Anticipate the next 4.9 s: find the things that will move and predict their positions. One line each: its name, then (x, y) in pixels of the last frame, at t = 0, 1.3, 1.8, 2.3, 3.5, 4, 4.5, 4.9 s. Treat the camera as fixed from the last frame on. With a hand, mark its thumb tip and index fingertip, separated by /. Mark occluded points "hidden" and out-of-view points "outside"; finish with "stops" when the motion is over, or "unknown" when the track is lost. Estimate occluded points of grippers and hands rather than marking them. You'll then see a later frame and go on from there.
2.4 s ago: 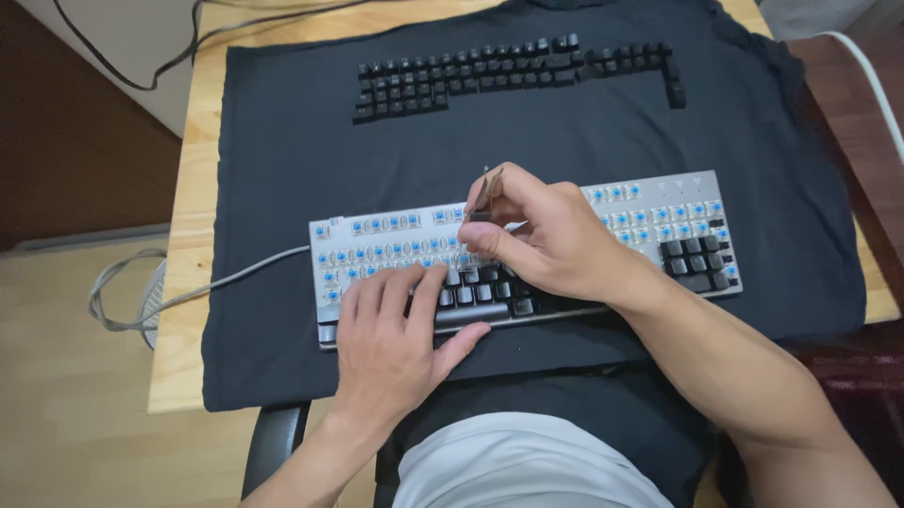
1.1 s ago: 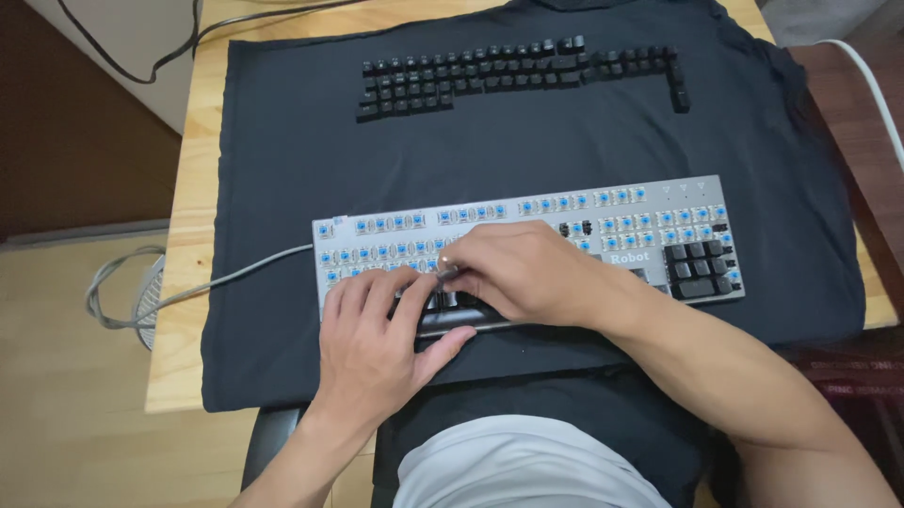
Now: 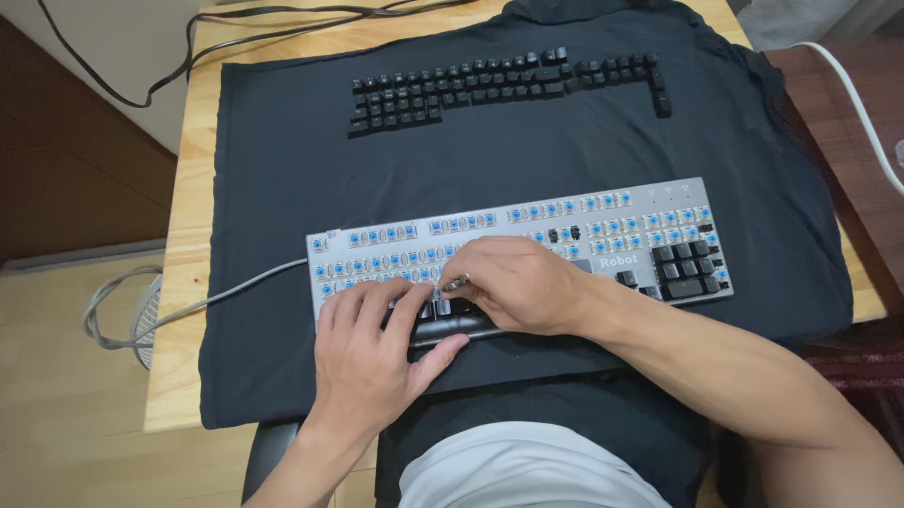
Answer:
metal keycap puller: (453, 285) (460, 295) (456, 293) (463, 292) (507, 327) (500, 328) (498, 256) (470, 114)
black keycap: hidden hidden hidden hidden (440, 302) (441, 302) (458, 232) (451, 167)
left hand: (462, 330)/(424, 287) (449, 311)/(430, 307) (450, 311)/(431, 307) (451, 316)/(431, 305) (443, 311)/(436, 295) (436, 311)/(435, 288) (459, 324)/(443, 285) (477, 337)/(462, 301)
right hand: (451, 287)/(447, 283) (446, 300)/(443, 299) (445, 302)/(446, 301) (452, 296)/(445, 299) (475, 289)/(462, 292) (451, 307)/(444, 292) (463, 248)/(460, 229) (478, 124)/(481, 112)

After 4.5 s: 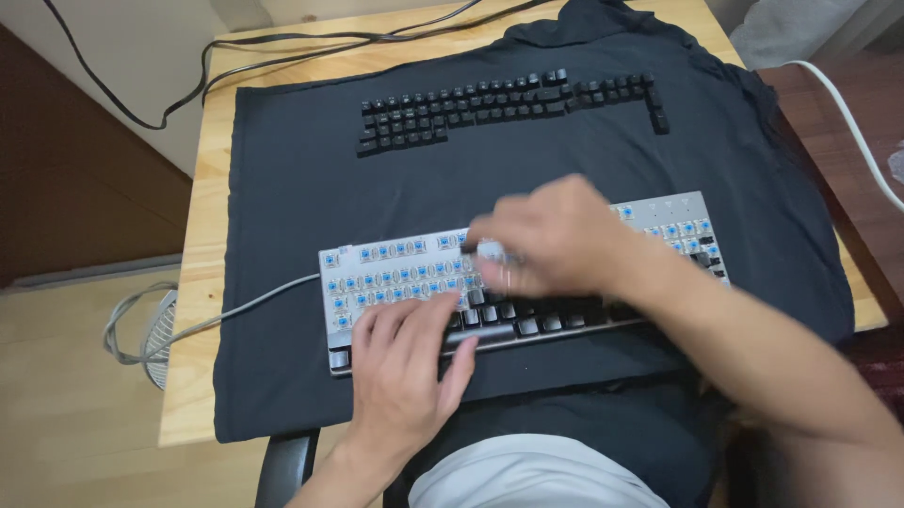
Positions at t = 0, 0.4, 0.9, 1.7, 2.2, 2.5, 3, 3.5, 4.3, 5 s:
metal keycap puller: (507, 268) (476, 132) (459, 124) (456, 123) (479, 228) (490, 224) (497, 244) (494, 249) (479, 279) (484, 289)
black keycap: (469, 246) (460, 184) (452, 134) stops
left hand: (471, 335)/(455, 296) (488, 347)/(474, 312) (485, 345)/(471, 311) (491, 346)/(479, 311) (486, 337)/(468, 298) (484, 336)/(462, 299) (482, 338)/(455, 299) (482, 336)/(455, 299) (485, 336)/(463, 306) (488, 338)/(463, 306)
right hand: (474, 261)/(470, 242) (484, 142)/(487, 130) (466, 136)/(464, 118) (483, 140)/(466, 138) (469, 266)/(467, 244) (476, 264)/(480, 245) (478, 275)/(483, 257) (479, 278)/(482, 257) (475, 293)/(475, 291) (478, 295)/(477, 292)

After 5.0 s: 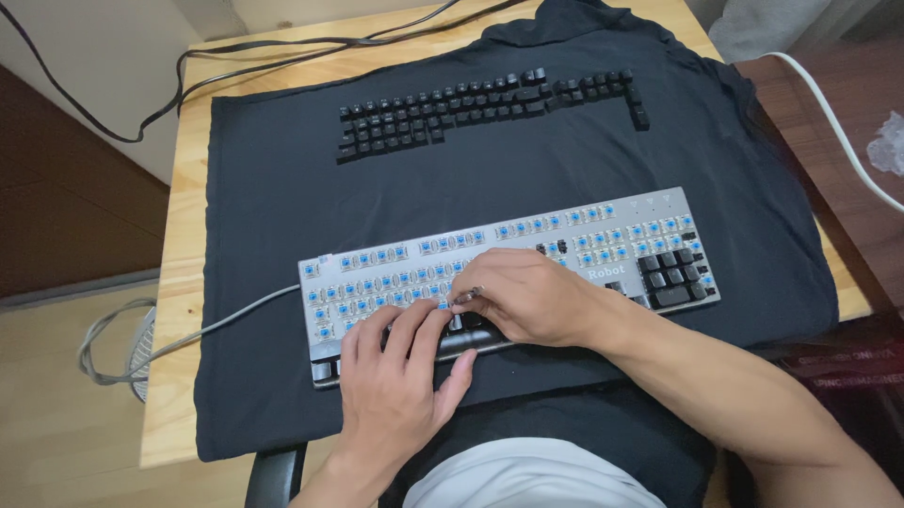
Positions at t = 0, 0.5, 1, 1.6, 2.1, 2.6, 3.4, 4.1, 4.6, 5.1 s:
metal keycap puller: (465, 296) (538, 239) (471, 308) (465, 315) (465, 302) (477, 262) (521, 350) (490, 348) (514, 200) (471, 132)
black keycap: hidden hidden hidden hidden hidden hidden (439, 328) (448, 324) (478, 201) (458, 138)
left hand: (471, 346)/(444, 314) (468, 344)/(444, 316) (454, 333)/(438, 317) (453, 335)/(435, 326) (455, 337)/(432, 321) (452, 327)/(445, 331) (439, 334)/(433, 326) (441, 335)/(436, 323) (446, 338)/(449, 345) (450, 340)/(452, 330)
right hand: (459, 303)/(457, 300) (500, 256)/(488, 253) (464, 311)/(447, 313) (455, 320)/(447, 320) (450, 320)/(448, 316) (452, 299)/(451, 279) (449, 338)/(444, 314) (451, 324)/(448, 313) (481, 208)/(483, 198) (474, 135)/(471, 134)

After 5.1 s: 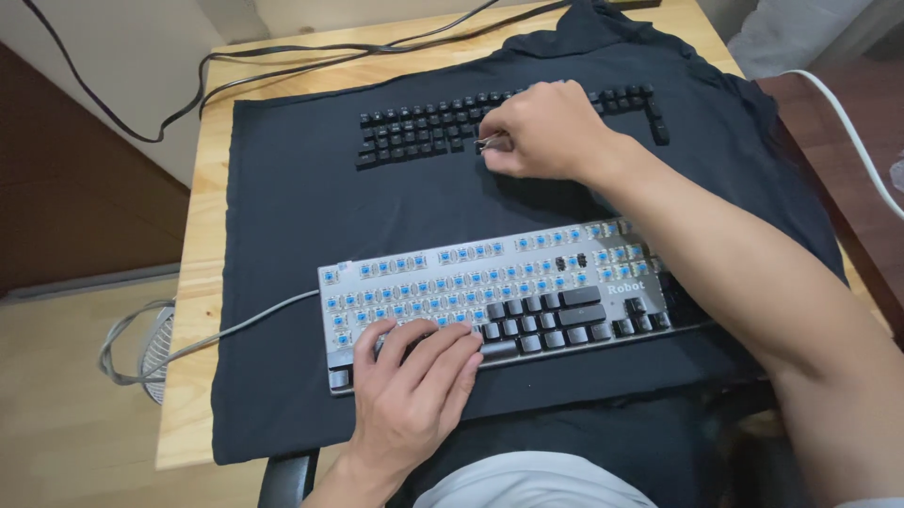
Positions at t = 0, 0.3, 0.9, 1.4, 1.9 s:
metal keycap puller: (493, 141) (480, 134) (473, 136) (497, 155) (574, 230)
left hand: (475, 351)/(476, 341) (472, 351)/(472, 338) (481, 352)/(475, 333) (523, 371)/(498, 309) (519, 359)/(503, 307)
right hand: (497, 144)/(493, 143) (482, 144)/(476, 128) (476, 145)/(475, 136) (521, 174)/(500, 158) (550, 264)/(547, 245)

